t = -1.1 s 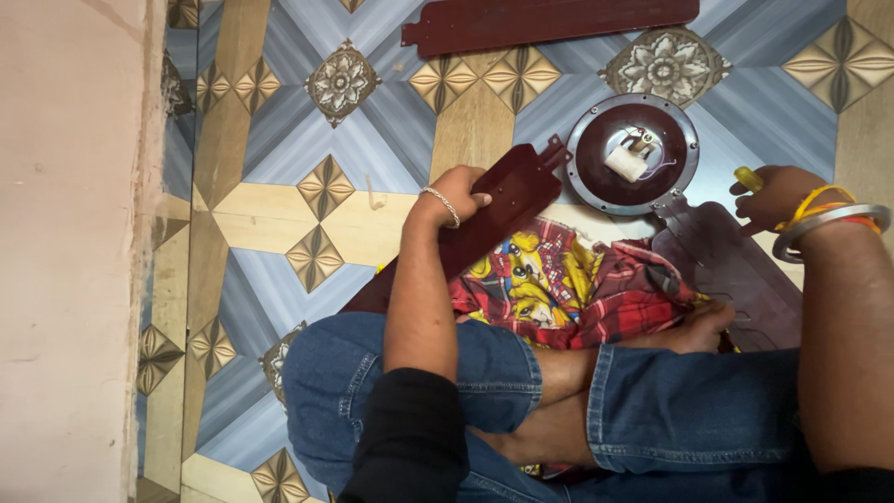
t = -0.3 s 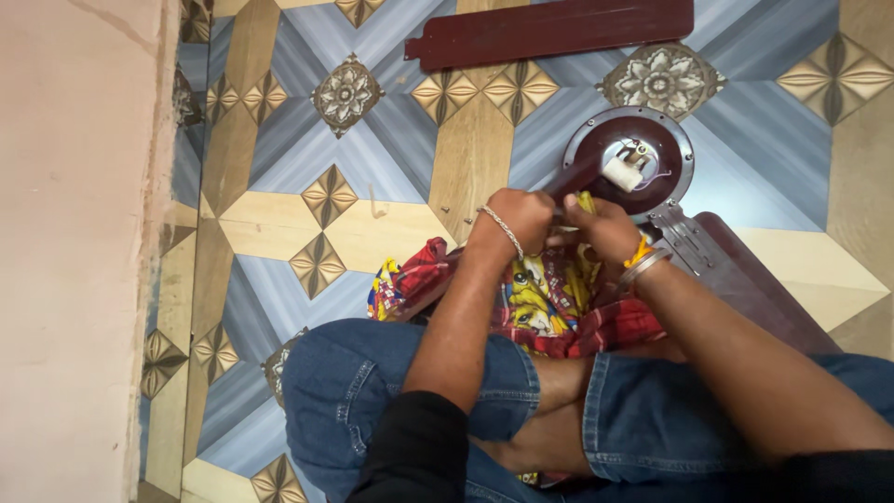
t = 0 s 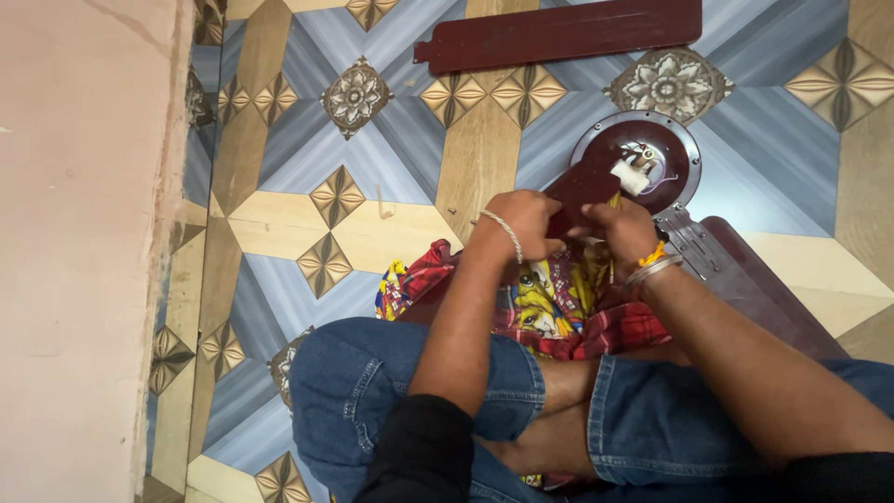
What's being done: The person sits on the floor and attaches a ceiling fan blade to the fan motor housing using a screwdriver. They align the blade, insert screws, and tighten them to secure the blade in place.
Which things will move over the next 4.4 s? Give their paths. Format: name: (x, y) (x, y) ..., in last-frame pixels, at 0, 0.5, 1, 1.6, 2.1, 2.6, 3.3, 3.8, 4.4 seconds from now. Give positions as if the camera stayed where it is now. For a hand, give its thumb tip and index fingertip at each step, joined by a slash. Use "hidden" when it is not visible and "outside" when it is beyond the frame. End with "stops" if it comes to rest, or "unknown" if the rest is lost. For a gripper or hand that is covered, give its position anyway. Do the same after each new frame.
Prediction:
maroon fan blade with bracket: (496, 254) (460, 228) (432, 215) (406, 178) (438, 194) (439, 183) (446, 188) (464, 193) (455, 196)
yellow-handled screwdriver: (615, 204) (599, 222) (586, 236) (582, 234) (546, 241) (541, 240) (535, 237) (577, 282) (559, 293)
red and yellow printed cloth: (552, 300) (552, 300) (552, 300) (511, 290) (498, 291) (505, 273) (505, 273) (529, 300) (499, 314)
left hand: (555, 246)/(548, 215) (515, 256)/(552, 167) (486, 215)/(533, 168) (436, 170)/(453, 100) (496, 174)/(543, 147) (500, 191)/(523, 124) (493, 187)/(536, 126) (510, 200)/(555, 133) (514, 182)/(562, 152)
right hand: (588, 204)/(580, 199) (571, 223)/(563, 222) (568, 256)/(575, 257) (575, 248)/(580, 234) (552, 256)/(546, 236) (465, 231)/(464, 203) (547, 250)/(531, 233) (575, 294)/(576, 276) (565, 332)/(559, 296)

